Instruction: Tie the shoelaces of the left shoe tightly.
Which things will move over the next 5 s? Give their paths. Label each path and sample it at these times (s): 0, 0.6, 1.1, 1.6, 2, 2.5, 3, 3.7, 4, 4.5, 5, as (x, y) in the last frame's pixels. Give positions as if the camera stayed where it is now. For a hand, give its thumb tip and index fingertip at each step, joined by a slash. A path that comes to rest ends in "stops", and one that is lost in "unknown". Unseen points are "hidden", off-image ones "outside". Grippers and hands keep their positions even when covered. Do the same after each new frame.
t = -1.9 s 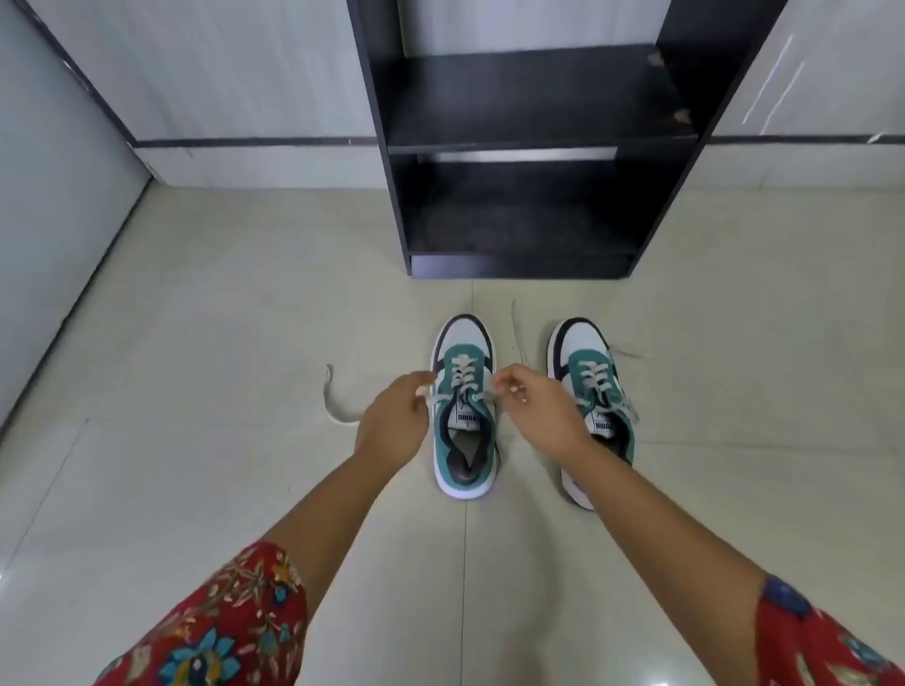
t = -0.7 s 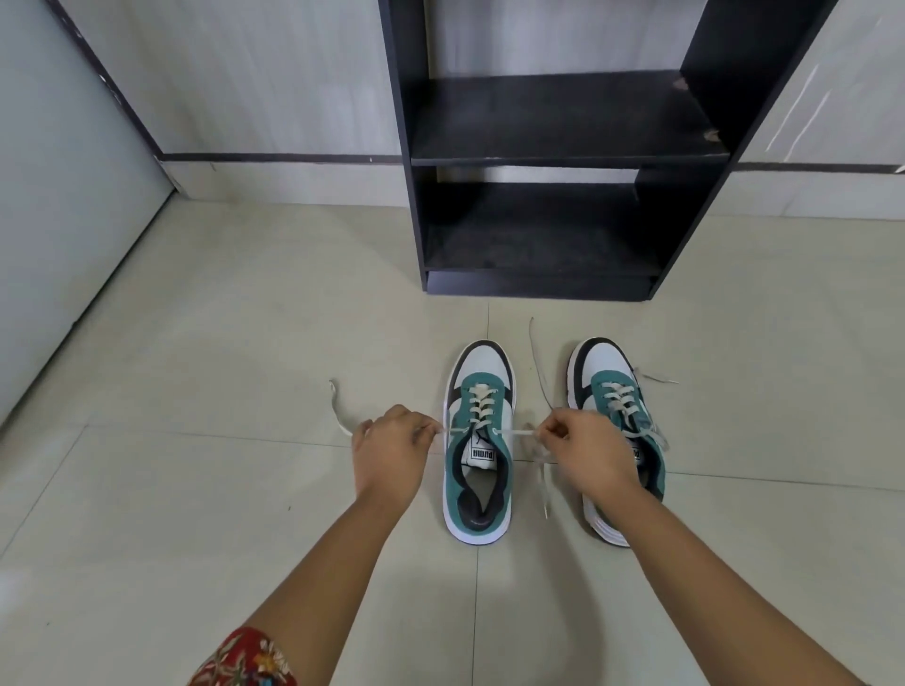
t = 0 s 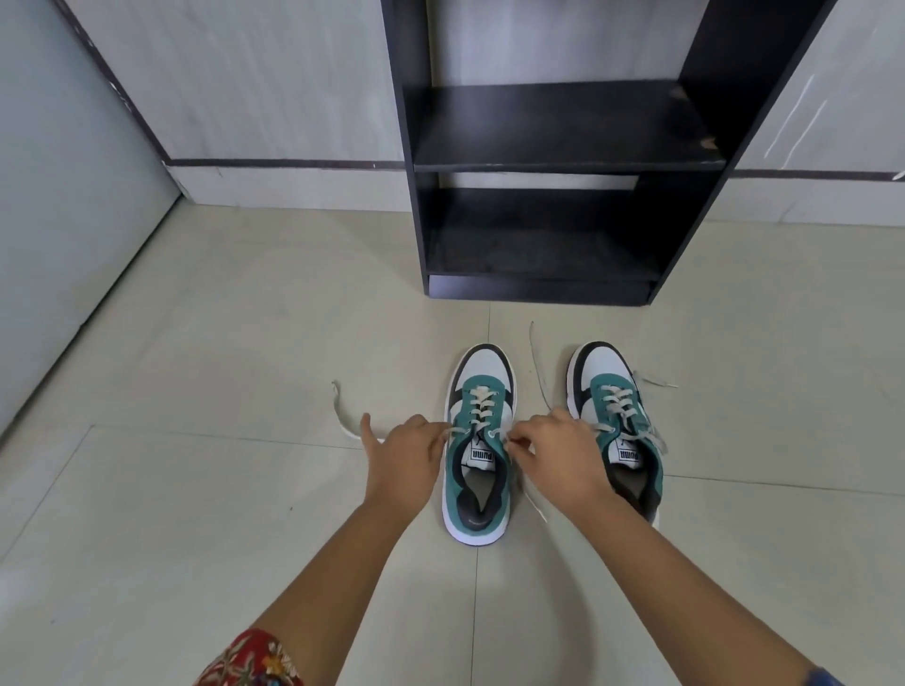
off-white shoelace: (481, 424) (480, 422) (481, 418) (477, 409) (482, 401) (480, 402) (481, 403) (480, 419) (481, 422) (480, 437) (482, 419)
left hand: (438, 426)/(452, 424) (431, 404)/(448, 420) (472, 390)/(485, 406) (443, 381)/(456, 390) (473, 394)/(485, 415) (464, 392)/(459, 419) (426, 384)/(399, 423) (451, 425)/(458, 416) (453, 420)/(460, 415) (412, 423)/(425, 427) (447, 408)/(468, 415)
right hand: (507, 435)/(505, 432) (519, 418)/(509, 430) (496, 407)/(503, 446) (482, 404)/(495, 411) (491, 420)/(480, 423) (475, 413)/(470, 385) (580, 376)/(601, 397) (515, 455)/(540, 425) (492, 431)/(500, 439) (538, 462)/(537, 475) (510, 412)/(496, 428)

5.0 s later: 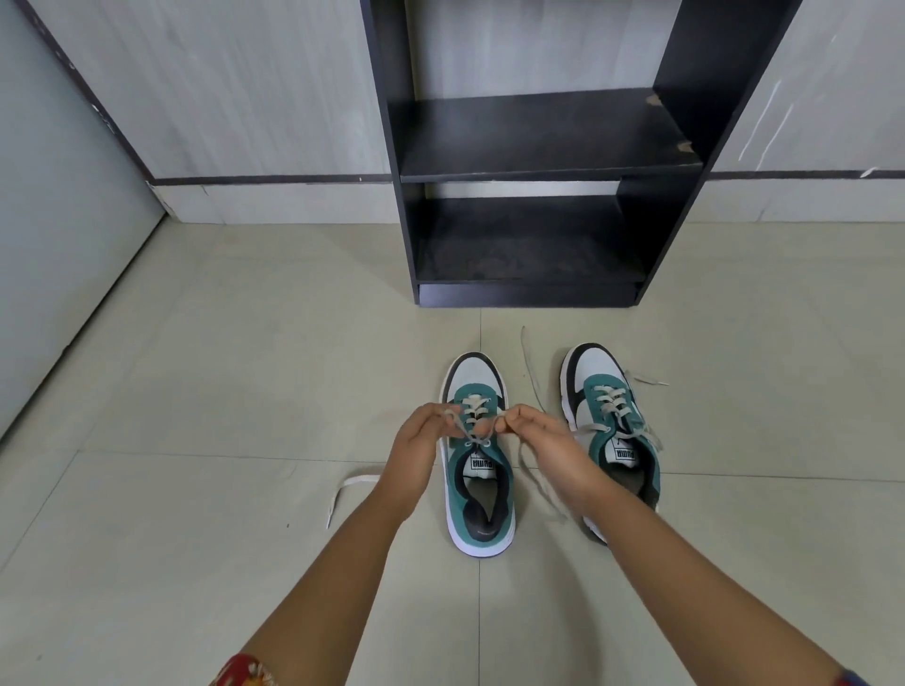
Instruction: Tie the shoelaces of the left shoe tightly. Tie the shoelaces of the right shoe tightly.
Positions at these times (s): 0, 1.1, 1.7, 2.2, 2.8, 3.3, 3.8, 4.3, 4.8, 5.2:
off-white shoelace: (477, 424) (479, 419) (485, 418) (473, 428) (476, 438) (476, 447) (469, 440) (469, 431) stops
off-white shoelace: (615, 413) (615, 413) (615, 413) (615, 413) (615, 413) (615, 413) (615, 413) (615, 413) (631, 439) (629, 448)
left hand: (441, 415)/(463, 421) (467, 413)/(470, 419) (470, 418)/(469, 411) (467, 415)/(453, 418) (443, 426)/(433, 432) (435, 425)/(428, 433) (439, 422)/(428, 423) (552, 427)/(563, 411) (596, 434)/(601, 430) (534, 427)/(537, 430)
right hand: (505, 416)/(491, 432) (491, 409)/(487, 413) (493, 403)/(488, 420) (460, 438)/(478, 454) (514, 439)/(507, 443) (527, 467)/(518, 470) (482, 485)/(488, 451) (637, 460)/(662, 430) (653, 461)/(658, 468) (700, 479)/(716, 499)

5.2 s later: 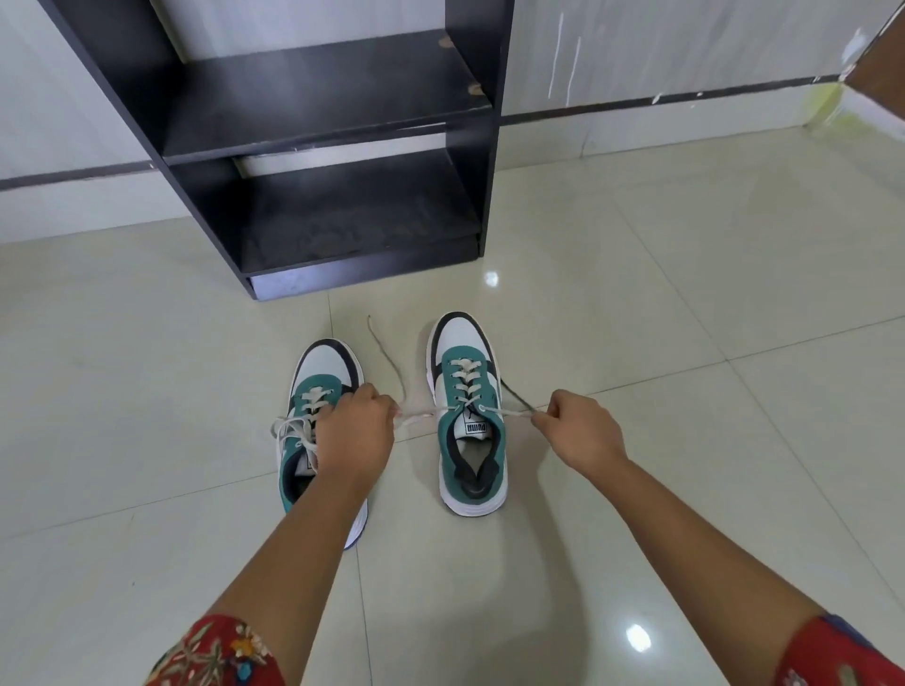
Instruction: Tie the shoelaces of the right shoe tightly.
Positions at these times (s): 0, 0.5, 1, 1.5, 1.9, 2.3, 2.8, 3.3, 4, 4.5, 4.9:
off-white shoelace: (468, 402) (464, 400) (465, 379) (460, 378) (458, 375) (460, 385) (462, 393) (464, 399) (463, 401) (469, 387) (465, 381)
left hand: (384, 404)/(391, 404) (413, 408)/(410, 404) (456, 368)/(475, 366) (436, 355)/(433, 374) (445, 373)/(444, 397) (388, 362)/(370, 392) (435, 401)/(440, 387) (412, 397)/(429, 389) (410, 406)/(424, 419) (458, 390)/(479, 386) (459, 373)/(462, 382)
right hand: (539, 412)/(553, 426) (519, 413)/(532, 413) (484, 378)/(478, 377) (465, 395)/(480, 407) (460, 399)/(452, 373) (528, 345)/(552, 370) (488, 404)/(489, 398) (513, 393)/(503, 398) (517, 402)/(507, 411) (477, 386)/(467, 377) (474, 383)/(467, 383)

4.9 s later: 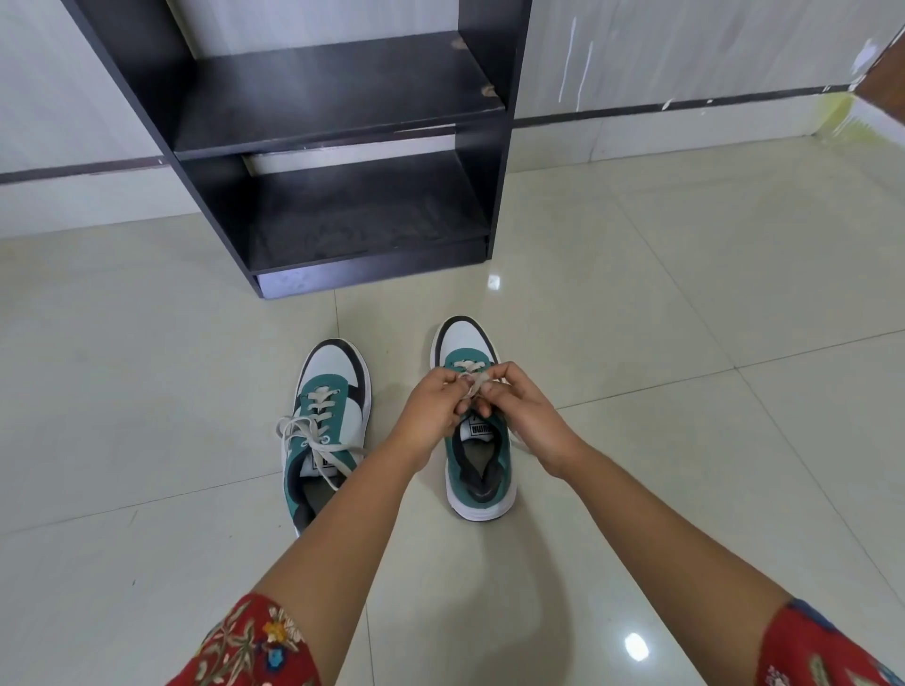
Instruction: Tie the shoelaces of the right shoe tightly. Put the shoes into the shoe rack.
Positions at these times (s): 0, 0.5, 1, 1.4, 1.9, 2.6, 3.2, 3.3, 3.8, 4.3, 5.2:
teal and white sneaker: (325, 437) (325, 437) (325, 437) (325, 437) (325, 437) (325, 437) (318, 450) (316, 454) (274, 401) hidden outside
teal and white sneaker: (474, 420) (474, 420) (474, 420) (474, 420) (474, 420) (474, 420) (466, 426) (465, 429) (464, 389) hidden outside
off-white shoelace: (310, 429) (310, 429) (310, 429) (310, 429) (310, 429) (310, 429) (310, 429) (310, 429) (288, 377) hidden outside
off-white shoelace: (474, 383) (481, 388) (468, 396) (475, 393) (465, 401) (465, 407) (460, 406) (460, 406) (465, 366) hidden outside
left hand: (468, 375)/(471, 384) (461, 406)/(475, 395) (458, 403)/(443, 396) (468, 401)/(467, 393) (430, 384)/(440, 392) (432, 400)/(436, 408) (370, 500)/(337, 481) (373, 524)/(330, 491) (327, 495)/(290, 501) unknown
right hand: (483, 386)/(477, 386) (481, 391)/(482, 392) (461, 408)/(476, 426) (506, 392)/(506, 403) (523, 401)/(531, 402) (536, 408)/(539, 409) (488, 502)/(491, 457) (490, 489)/(491, 460) (491, 467)/(511, 465) unknown

